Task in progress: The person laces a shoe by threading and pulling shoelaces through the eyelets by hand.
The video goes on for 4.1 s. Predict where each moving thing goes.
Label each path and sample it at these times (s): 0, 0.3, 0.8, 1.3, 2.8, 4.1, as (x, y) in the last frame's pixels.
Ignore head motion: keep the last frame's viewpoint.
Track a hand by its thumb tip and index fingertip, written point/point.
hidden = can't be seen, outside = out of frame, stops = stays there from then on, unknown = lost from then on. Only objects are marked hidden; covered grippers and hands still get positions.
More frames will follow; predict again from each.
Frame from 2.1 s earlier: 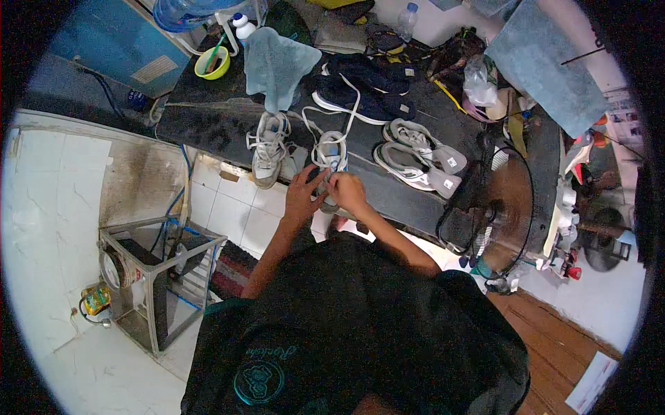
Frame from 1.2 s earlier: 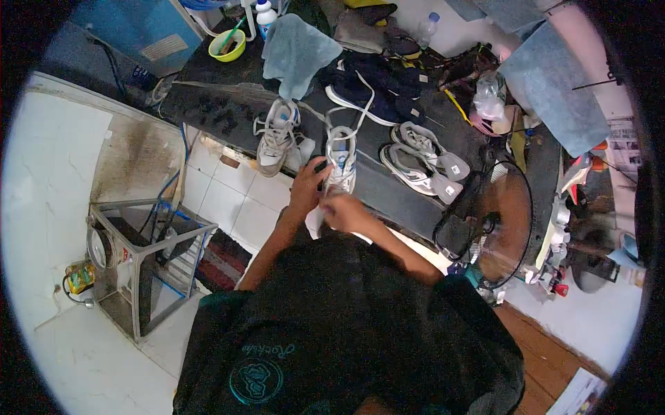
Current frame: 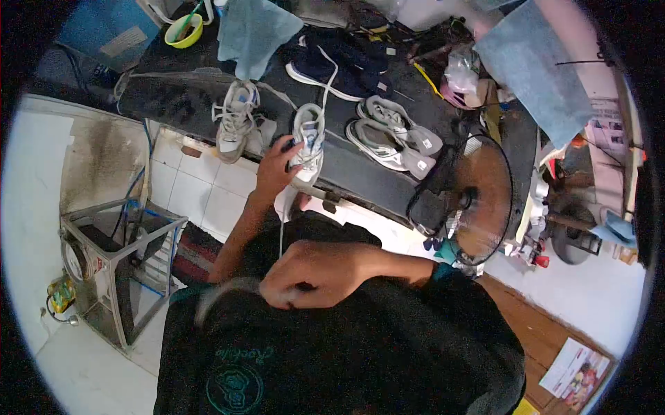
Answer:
white and grey sneaker with blue tongue label: (308, 145) (308, 145) (309, 142) (310, 141) (319, 116) (320, 123)
white shoelace: (286, 207) (290, 103) (319, 131) (319, 129) (316, 143) (321, 155)
left hand: (300, 168)/(303, 143) (302, 166)/(298, 146) (310, 159)/(309, 149) (310, 158)/(303, 154) (312, 184)/(309, 173) (326, 148)/(328, 152)
right hand: (284, 295)/(282, 297) (324, 81)/(350, 44) (318, 154)/(316, 141) (319, 150)/(316, 138) (329, 118)/(335, 112) (316, 137)/(322, 130)

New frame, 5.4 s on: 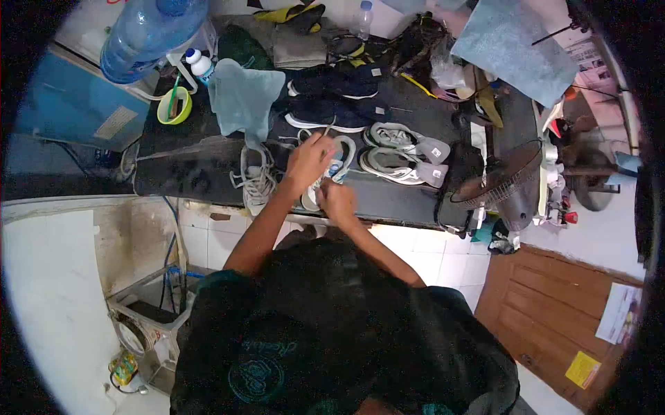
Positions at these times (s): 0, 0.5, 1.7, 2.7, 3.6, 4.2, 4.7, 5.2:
white shoelace: (319, 156) (314, 165) (315, 170) (311, 182) (285, 213) (317, 214) (355, 139) (336, 168)
left hand: (330, 155)/(330, 145) (314, 202)/(319, 176) (313, 205)/(319, 178) (314, 203)/(321, 178) (324, 201)/(322, 175) (324, 204)/(323, 178) (320, 194)/(321, 179) (323, 190)/(323, 184)
right hand: (319, 190)/(324, 187) (320, 190)/(323, 189) (320, 202)/(323, 200) (311, 221)/(311, 213) (285, 252)/(274, 251) (347, 271)/(346, 271) (415, 151)/(434, 134) (334, 192)/(334, 187)

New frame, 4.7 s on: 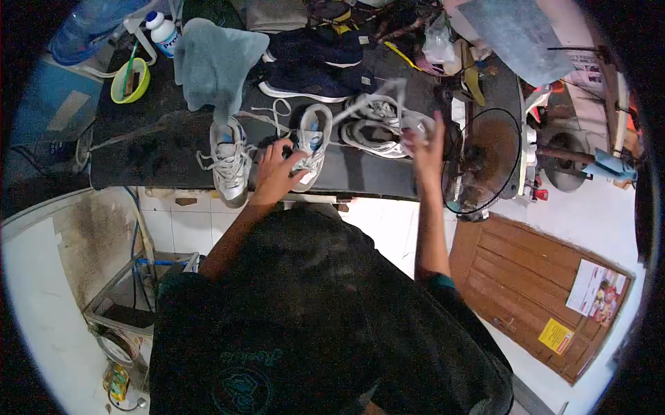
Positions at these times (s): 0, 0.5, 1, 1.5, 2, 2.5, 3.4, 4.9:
white and grey sneaker with blue tongue label: (311, 147) (311, 144) (312, 145) (311, 144) (310, 144) (310, 145) (314, 150) (326, 168)
white shoelace: (345, 112) (319, 142) (317, 139) (323, 139) (323, 136) (321, 140) (325, 167) (355, 240)
left hand: (304, 171)/(305, 156) (307, 167)/(306, 161) (302, 177)/(300, 159) (302, 184)/(306, 144) (307, 183)/(306, 144) (309, 183)/(307, 144) (310, 186)/(310, 148) (317, 170)/(314, 165)
right hand: (413, 129)/(432, 113) (317, 169)/(317, 163) (313, 170)/(313, 165) (310, 180)/(315, 164) (314, 180)/(321, 169) (308, 180)/(320, 174) (357, 217)/(366, 218) (406, 261)/(402, 270)

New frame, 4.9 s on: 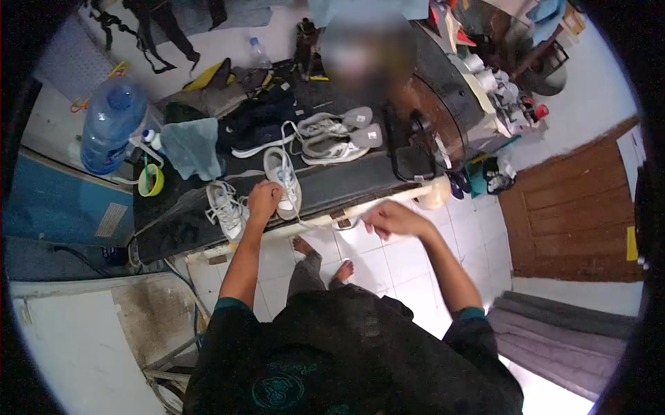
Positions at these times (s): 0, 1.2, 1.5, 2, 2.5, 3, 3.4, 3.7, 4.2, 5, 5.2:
white shoelace: (300, 216) (280, 144) (279, 144) (278, 164) (350, 283) outside (391, 343) (374, 313) (259, 194) (250, 174) (265, 142)
left hand: (281, 189)/(279, 187) (290, 206)/(280, 181) (289, 206)/(280, 182) (289, 207)/(280, 179) (295, 205)/(282, 179) (294, 204)/(282, 178) (356, 286)/(367, 280) (323, 249)/(328, 262) (175, 152)/(181, 157) (230, 167)/(231, 161) (212, 203)/(206, 198)
right hand: (363, 219)/(372, 233) (285, 195)/(287, 194) (285, 198)/(287, 194) (291, 218)/(297, 220) (414, 365)/(429, 375) outside (357, 293)/(364, 294) (334, 265)/(343, 247) (343, 222)/(342, 233) (253, 155)/(263, 170) (259, 141)/(264, 149)

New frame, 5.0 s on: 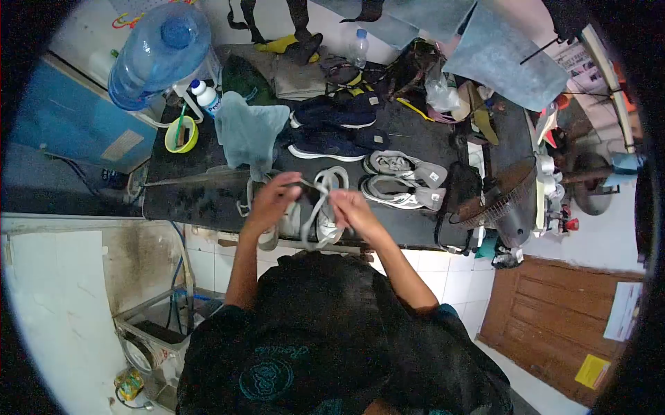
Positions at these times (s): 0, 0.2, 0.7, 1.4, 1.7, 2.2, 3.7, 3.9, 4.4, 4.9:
white shoelace: (316, 205) (340, 167) (333, 181) stops
white and grey sneaker with blue tongue label: (265, 216) (265, 216) (265, 216) (258, 215) (258, 215) (250, 218) (260, 210) stops
white shoelace: (263, 215) (263, 216) (263, 214) (258, 214) (229, 212) (250, 196) (278, 209) (269, 209) (273, 206) (276, 205)
left hand: (297, 190)/(299, 180) (254, 205)/(248, 196) (249, 210)/(244, 204) (236, 208)/(237, 209) (177, 219)/(180, 218) (224, 204)/(216, 191) (274, 213)/(264, 191) (270, 211)/(258, 189) (271, 213)/(260, 191) (273, 215)/(266, 196)
right hand: (332, 192)/(335, 211) (337, 167)/(336, 175) (274, 210)/(273, 200) (265, 203)/(261, 195) (267, 208)/(264, 199) (259, 182)/(266, 193) (280, 232)/(287, 234) (265, 233)/(272, 231) (276, 223)/(281, 229) (286, 227)/(291, 223)

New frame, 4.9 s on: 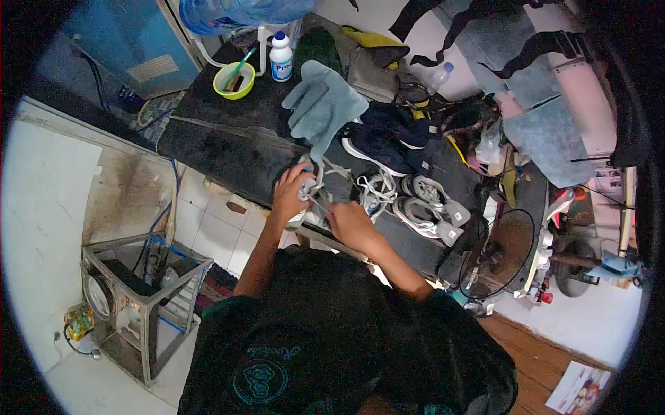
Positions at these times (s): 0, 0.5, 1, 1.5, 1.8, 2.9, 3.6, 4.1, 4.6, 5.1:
white shoelace: (317, 191) (313, 158) (293, 172) (294, 174) (294, 172) (284, 207) (291, 205) (289, 198) (286, 189) (278, 194)
left hand: (310, 199)/(311, 178) (304, 184)/(305, 175) (295, 195)/(288, 168) (306, 202)/(294, 169) (307, 202)/(296, 170) (303, 203)/(296, 171) (305, 205)/(297, 169) (305, 195)/(296, 167) (287, 182)/(286, 179) (260, 184)/(258, 171)
right hand: (329, 217)/(334, 215) (350, 171)/(350, 149) (298, 191)/(303, 184) (297, 195)/(304, 192) (294, 194)/(300, 190) (292, 231)/(288, 235) (289, 241)/(291, 241) (279, 226)/(281, 227) (292, 171)/(302, 170) (310, 187)/(316, 187)

